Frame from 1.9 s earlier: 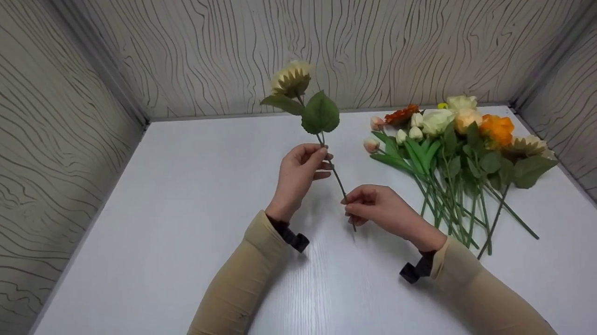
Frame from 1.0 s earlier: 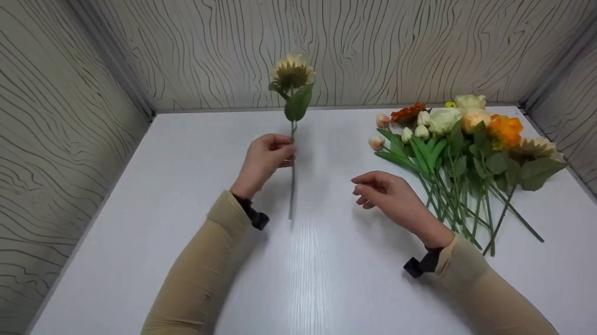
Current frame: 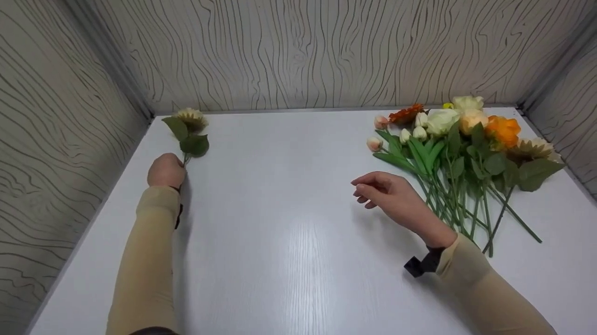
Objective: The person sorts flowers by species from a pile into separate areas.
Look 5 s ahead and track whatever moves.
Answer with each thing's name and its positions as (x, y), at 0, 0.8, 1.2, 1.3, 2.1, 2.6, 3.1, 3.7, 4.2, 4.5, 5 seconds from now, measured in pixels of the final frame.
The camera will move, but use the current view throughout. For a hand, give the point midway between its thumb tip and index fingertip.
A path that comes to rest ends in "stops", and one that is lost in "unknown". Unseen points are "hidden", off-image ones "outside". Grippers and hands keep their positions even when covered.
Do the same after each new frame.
white tulip: (437, 163) (437, 163) (437, 163) (437, 163) (437, 163) (431, 171) (357, 174) (342, 160) (321, 157) (269, 155) (247, 160)
left hand: (188, 178) (252, 151) (340, 180) (356, 190) (382, 211) (372, 199) (368, 186) (352, 171) (329, 167) (279, 160) (253, 166)
right hand: (362, 196) (377, 189) (436, 169) (447, 167) (452, 205) (446, 197) (381, 205) (363, 215) (363, 207) (367, 204) (368, 204)

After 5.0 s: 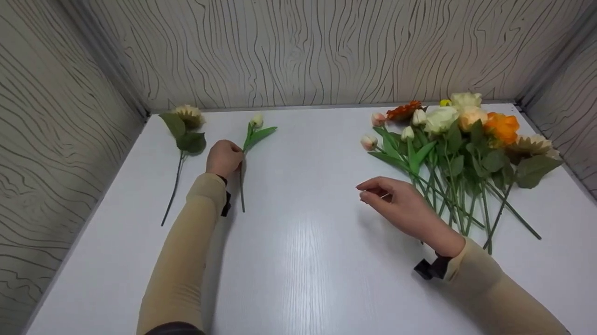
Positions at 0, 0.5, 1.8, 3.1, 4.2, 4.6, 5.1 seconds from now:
white rose: (455, 165) (455, 165) (455, 170) (384, 150) (377, 151) (332, 150) (327, 158)
left hand: (250, 165) (247, 166) (380, 203) (383, 210) (376, 209) (340, 190) (336, 192)
right hand: (365, 202) (364, 204) (459, 200) (390, 167) (386, 165) (397, 155) (396, 157)

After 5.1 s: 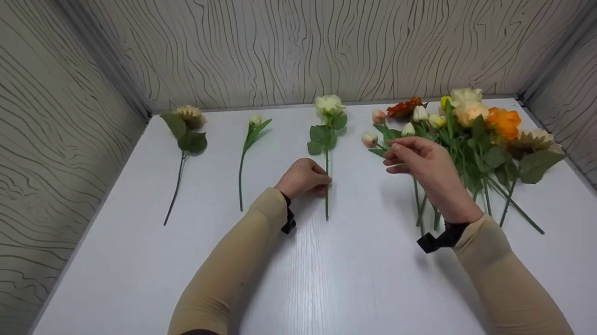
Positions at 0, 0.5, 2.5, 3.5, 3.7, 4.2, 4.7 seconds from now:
cream sunflower: (515, 182) (515, 182) (548, 172) (377, 149) (378, 148) (356, 143) (206, 147)
left hand: (337, 190) (338, 185) (420, 227) (385, 199) (383, 196) (355, 186) (212, 169)
right hand: (397, 154) (394, 159) (547, 178) (387, 152) (388, 152) (386, 149) (378, 153)

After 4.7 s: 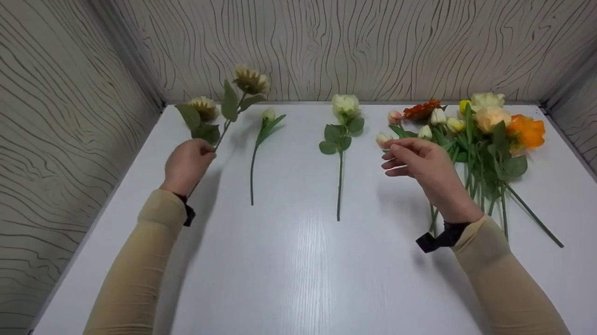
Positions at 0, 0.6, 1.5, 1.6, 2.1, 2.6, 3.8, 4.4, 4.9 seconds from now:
cream sunflower: (221, 139) (198, 152) (201, 152) stops
pink tulip: (433, 174) (433, 174) (433, 174) (433, 174) (433, 174) (433, 174) (406, 161) (357, 158) (361, 145)
left hand: (224, 162) (199, 173) (203, 164) (212, 154) (347, 182) (422, 236) (390, 187) (369, 164) (373, 169)
right hand: (395, 155) (393, 157) (389, 162) (392, 163) (459, 166) (457, 200) (431, 199) (385, 210) (380, 205)

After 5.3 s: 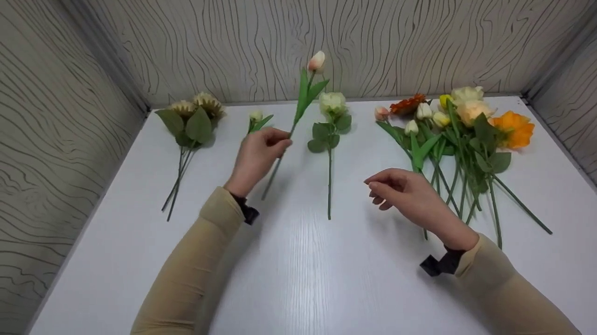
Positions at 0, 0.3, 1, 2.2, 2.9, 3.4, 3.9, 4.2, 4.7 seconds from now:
pink tulip: (294, 128) (260, 149) stops
white tulip: (417, 170) (417, 170) (417, 170) (417, 170) (417, 171) (407, 153) (396, 134) (405, 140) (404, 145)
left hand: (300, 150) (269, 158) (262, 161) (402, 218) (405, 232) (396, 207) (391, 199) (392, 206) (391, 210)
right hand: (374, 195) (372, 197) (373, 198) (443, 185) (432, 196) (413, 174) (399, 158) (415, 150) (411, 152)

